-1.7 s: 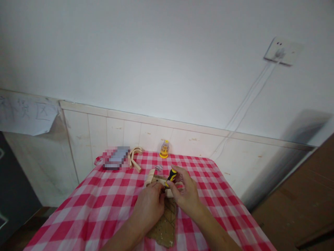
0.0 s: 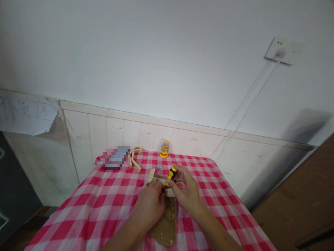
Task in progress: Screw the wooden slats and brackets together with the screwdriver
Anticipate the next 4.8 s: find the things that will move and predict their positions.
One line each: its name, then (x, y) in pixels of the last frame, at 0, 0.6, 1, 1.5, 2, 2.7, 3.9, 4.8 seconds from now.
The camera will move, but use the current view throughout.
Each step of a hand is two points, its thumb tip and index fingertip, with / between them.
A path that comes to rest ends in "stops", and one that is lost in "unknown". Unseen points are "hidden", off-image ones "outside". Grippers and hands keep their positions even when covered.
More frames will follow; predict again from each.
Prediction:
yellow and black screwdriver: (171, 175) (171, 175) (171, 175) (171, 175) (181, 167) (191, 166) (172, 169) (171, 170)
left hand: (161, 193)/(164, 194) (161, 193)/(165, 194) (161, 193)/(164, 194) (160, 192)/(165, 193) (162, 192)/(166, 192) (148, 135)/(146, 138) (155, 168)/(157, 169) (155, 170)/(157, 172)
right hand: (170, 179)/(172, 166) (170, 179)/(172, 166) (170, 179)/(171, 165) (170, 179)/(171, 166) (179, 168)/(186, 157) (191, 160)/(195, 161) (170, 171)/(167, 164) (170, 171)/(167, 165)

